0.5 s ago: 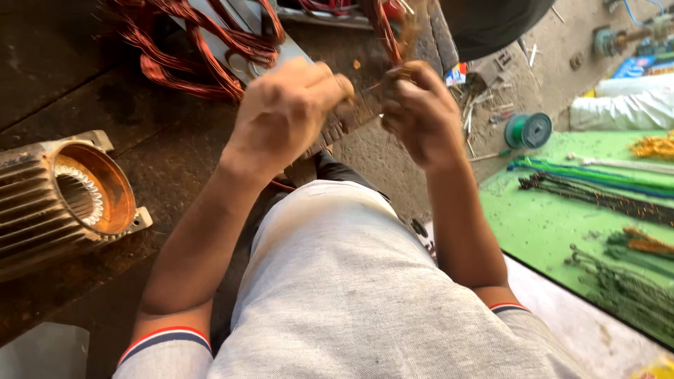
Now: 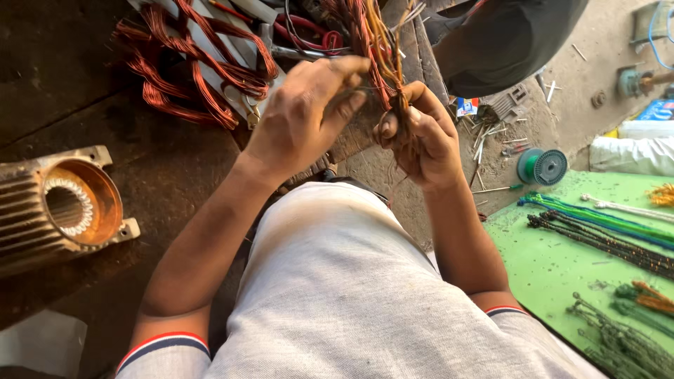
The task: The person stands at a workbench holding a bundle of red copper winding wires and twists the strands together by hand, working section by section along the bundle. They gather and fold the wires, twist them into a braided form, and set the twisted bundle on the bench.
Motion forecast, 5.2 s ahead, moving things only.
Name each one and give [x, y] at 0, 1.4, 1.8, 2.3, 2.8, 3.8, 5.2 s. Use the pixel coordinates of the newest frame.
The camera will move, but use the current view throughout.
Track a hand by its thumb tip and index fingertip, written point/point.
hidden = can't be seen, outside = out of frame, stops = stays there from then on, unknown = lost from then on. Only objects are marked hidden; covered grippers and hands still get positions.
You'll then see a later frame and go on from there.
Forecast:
sleeved brown lead wire bunch: [395, 74] [397, 3] [398, 25] [347, 72] [307, 98] [305, 97] [327, 85]
long red copper wire coil: [371, 47] [396, 60] stops
left hand: [364, 100]/[359, 77] [313, 77]/[307, 93] [295, 1]/[286, 1] [336, 70]/[345, 66] [299, 87]/[306, 91] [305, 104]/[300, 83] [299, 107]/[303, 98]
right hand: [417, 111]/[403, 103] [417, 33]/[405, 57] [412, 41]/[394, 39] [371, 72]/[350, 75] [344, 85]/[336, 78] [326, 108]/[324, 91] [338, 84]/[328, 87]

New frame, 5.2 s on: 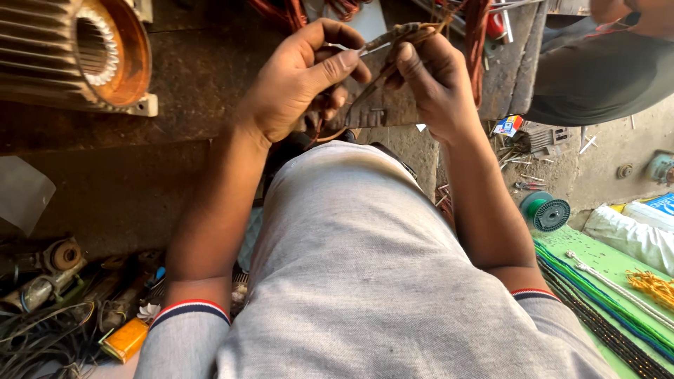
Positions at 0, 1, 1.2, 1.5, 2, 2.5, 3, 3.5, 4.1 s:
sleeved brown lead wire bunch: [392, 44] [447, 71] [457, 90] [470, 95] [473, 76] [417, 101] [276, 23] [352, 73] [333, 39]
brass-handled scissors: [354, 41] [354, 41] [354, 41] [354, 41] [354, 41] [354, 41] [365, 38] [392, 23] [398, 17]
left hand: [351, 56]/[359, 47] [382, 149]/[382, 117] [371, 130]/[357, 113] [342, 122]/[332, 116] [370, 76]/[365, 64] [368, 119]/[360, 115] [258, 87]/[263, 94] [318, 64]/[311, 55] [247, 221]/[237, 212]
right hand: [403, 48]/[390, 46] [476, 66]/[464, 70] [493, 87]/[476, 86] [506, 108]/[496, 96] [495, 94]/[492, 82] [447, 100]/[448, 86] [344, 105]/[344, 77] [413, 73]/[410, 50] [352, 106]/[342, 100]

